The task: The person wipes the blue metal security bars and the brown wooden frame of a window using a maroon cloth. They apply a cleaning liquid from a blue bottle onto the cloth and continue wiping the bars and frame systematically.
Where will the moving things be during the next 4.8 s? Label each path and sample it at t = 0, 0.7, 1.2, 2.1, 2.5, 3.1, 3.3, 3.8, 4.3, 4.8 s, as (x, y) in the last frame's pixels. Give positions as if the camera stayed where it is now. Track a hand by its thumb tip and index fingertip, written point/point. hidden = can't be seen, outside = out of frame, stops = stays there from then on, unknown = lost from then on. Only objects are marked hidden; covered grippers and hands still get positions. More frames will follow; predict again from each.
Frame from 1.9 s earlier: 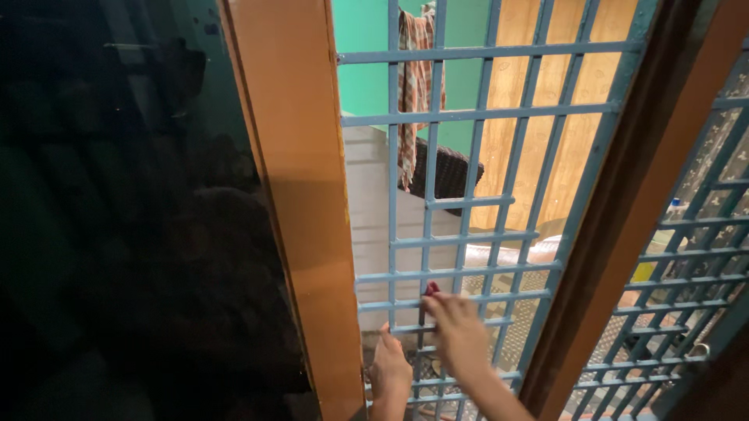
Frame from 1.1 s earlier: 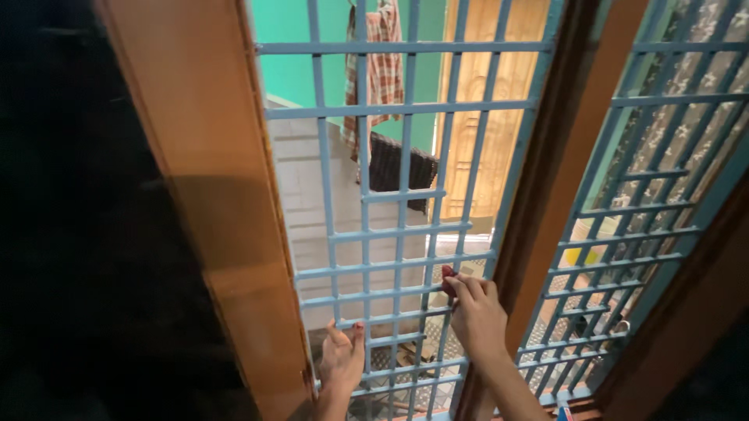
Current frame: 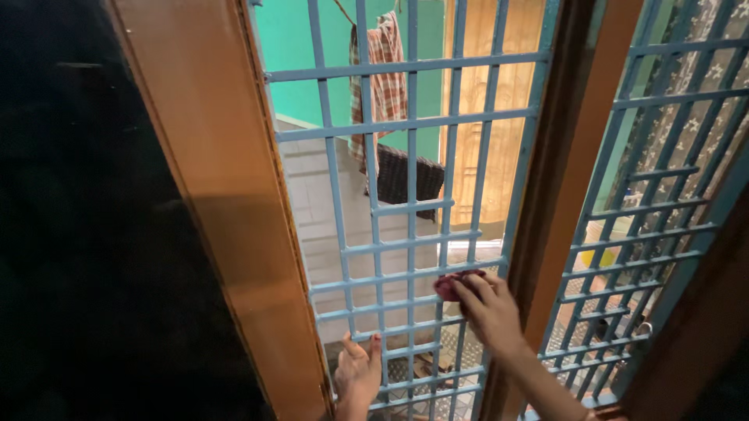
maroon cloth: (456, 285) (501, 255) (504, 229) (532, 211) (533, 233) (533, 277) (531, 341) (531, 336) (532, 340) (524, 343)
left hand: (377, 338)/(346, 332) (377, 338)/(349, 333) (420, 312)/(398, 283) (397, 291)/(397, 259) (398, 292)/(398, 260) (397, 290)/(396, 259) (396, 291)/(395, 259) (394, 291)/(394, 259) stops
right hand: (458, 297)/(455, 278) (511, 274)/(493, 254) (533, 254)/(506, 223) (535, 239)/(527, 213) (567, 268)/(528, 238) (551, 313)/(518, 282) (528, 358)/(511, 342) (541, 375)/(502, 342) (513, 358)/(491, 328) (501, 356)/(480, 327)

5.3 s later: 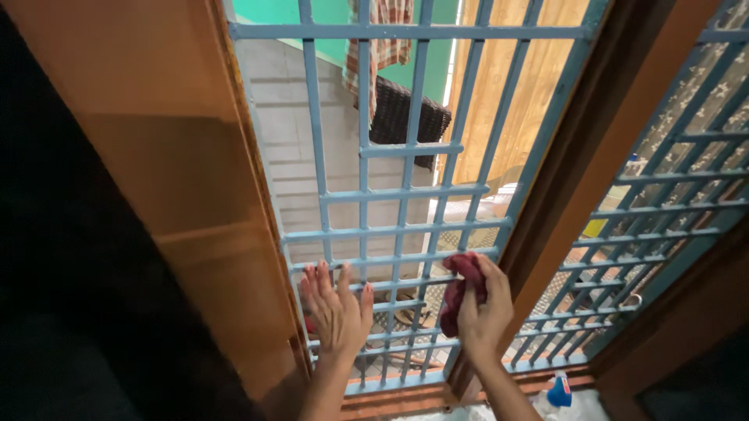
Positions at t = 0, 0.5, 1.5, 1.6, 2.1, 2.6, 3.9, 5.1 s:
maroon cloth: (461, 289) (449, 289) (443, 309) (447, 296) (448, 298) (448, 306) (441, 326) (397, 293)
left hand: (371, 286)/(347, 262) (353, 281)/(343, 285) (349, 284)/(343, 287) (348, 286)/(342, 289) (350, 289)/(344, 293) (350, 288)/(343, 291) (353, 286)/(345, 291) (360, 301)/(354, 292)
right hand: (473, 284)/(477, 263) (468, 267)/(457, 257) (439, 295)/(450, 280) (439, 291)/(455, 275) (442, 292)/(451, 280) (441, 296)/(453, 285) (434, 321)/(450, 306) (377, 305)/(371, 285)

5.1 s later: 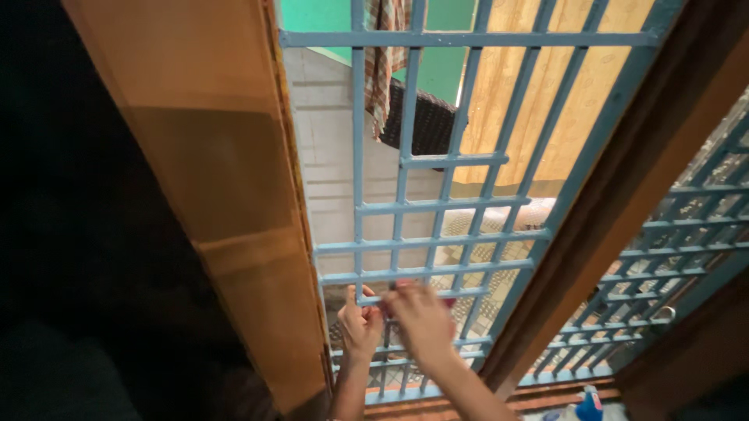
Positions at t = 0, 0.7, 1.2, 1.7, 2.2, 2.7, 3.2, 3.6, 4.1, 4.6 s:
maroon cloth: (415, 296) (451, 294) (419, 286) (383, 314) (424, 315) (421, 316) (383, 317) (382, 311) (411, 305) (412, 312)
left hand: (375, 304)/(369, 294) (369, 295)/(363, 293) (369, 293)/(362, 292) (365, 295)/(359, 292) (367, 295)/(361, 295) (365, 296)/(357, 295) (360, 298)/(356, 292) (356, 297)/(361, 291) (358, 300)/(361, 292) (358, 303)/(360, 292)
right hand: (395, 309)/(388, 287) (452, 308)/(446, 290) (422, 301)/(410, 281) (392, 331)/(383, 308) (427, 331)/(419, 315) (439, 332)/(424, 312) (388, 337)/(375, 306) (391, 345)/(378, 313) (422, 324)/(409, 303) (417, 323)/(407, 301)

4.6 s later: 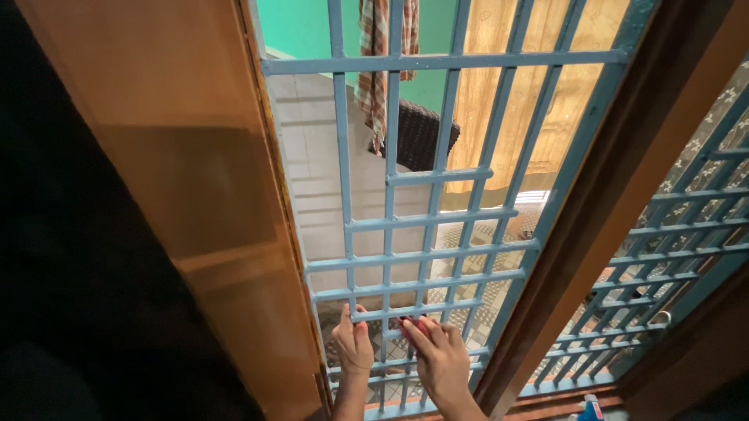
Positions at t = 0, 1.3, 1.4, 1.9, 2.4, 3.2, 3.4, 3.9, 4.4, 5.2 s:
maroon cloth: (415, 327) (482, 354) (468, 327) (464, 333) (464, 358) (435, 368) (437, 372) (444, 379) (418, 369) (401, 369)
left hand: (361, 320)/(363, 309) (360, 321)/(359, 313) (361, 319)/(360, 313) (362, 321)/(359, 313) (358, 321)/(358, 315) (363, 325)/(363, 319) (365, 324)/(363, 318) (362, 322)/(362, 319) (382, 362)/(359, 342) (389, 376)/(363, 343)
right hand: (421, 339)/(410, 317) (491, 336)/(507, 312) (470, 341)/(492, 295) (459, 326)/(469, 297) (455, 371)/(479, 342) (439, 341)/(443, 327) (435, 352)/(438, 341) (441, 363)/(450, 344) (414, 352)/(417, 339) (395, 354)/(405, 338)

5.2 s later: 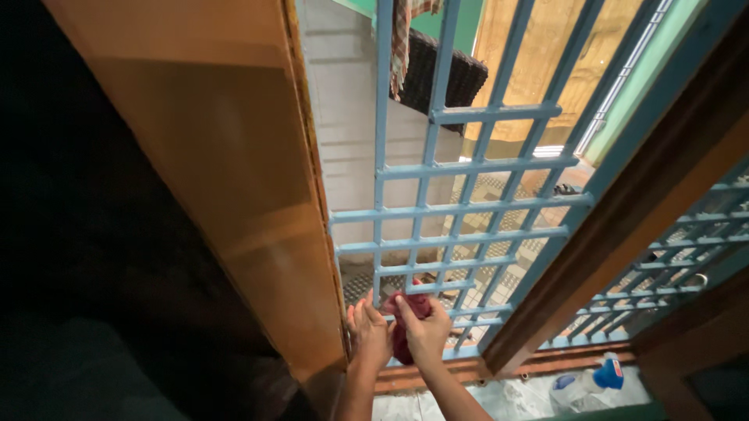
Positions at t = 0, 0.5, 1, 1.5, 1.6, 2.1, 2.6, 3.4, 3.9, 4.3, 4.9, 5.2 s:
maroon cloth: (408, 318) (405, 323) (373, 304) (361, 299) (359, 308) (329, 281) (334, 286) (331, 314) (353, 314) (388, 316) (350, 309) (433, 314)
left hand: (395, 323)/(370, 292) (383, 326)/(367, 286) (366, 346)/(352, 322) (379, 355)/(351, 329) (378, 352)/(350, 328) (365, 361)/(349, 339) (360, 378)/(364, 360) (320, 335)/(306, 322) (341, 337)/(326, 321) (337, 334)/(326, 321) (342, 338)/(329, 323) (329, 333)/(322, 325)
right hand: (402, 303)/(413, 288) (397, 300)/(401, 296) (364, 294)/(382, 274) (361, 276)/(366, 265) (356, 285)/(359, 274) (327, 290)/(335, 271) (331, 285)/(331, 260) (320, 329)/(327, 303) (356, 345)/(347, 318) (391, 333)/(378, 312) (339, 344)/(335, 322) (435, 332)/(432, 308)

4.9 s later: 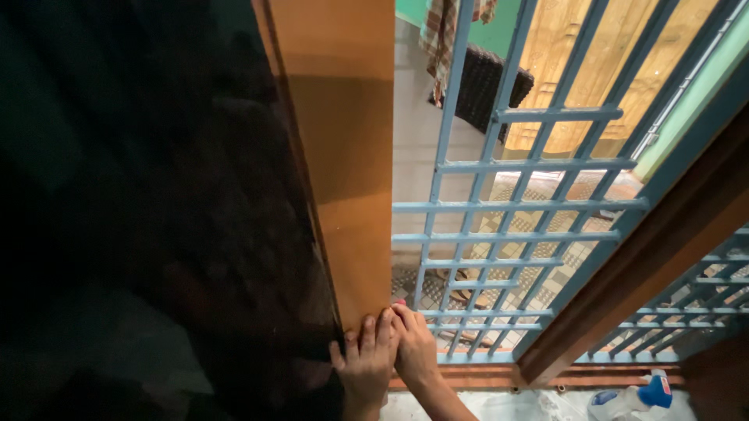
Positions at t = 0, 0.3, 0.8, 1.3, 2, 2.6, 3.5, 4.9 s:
maroon cloth: (400, 305) (481, 320) (457, 327) (467, 318) (523, 332) (509, 333) (517, 345) (465, 336)
left hand: (392, 332)/(384, 314) (381, 324)/(381, 314) (444, 306)/(423, 276) (424, 273)/(420, 266) (417, 275)/(418, 275) (416, 274)/(416, 276) (418, 274)/(417, 277) (420, 276)/(423, 284)
right hand: (388, 338)/(386, 317) (481, 337)/(479, 313) (461, 335)/(455, 321) (466, 323)/(461, 309) (524, 318)/(531, 312) (518, 316)/(526, 308) (522, 337)/(525, 335) (460, 344)/(461, 330)

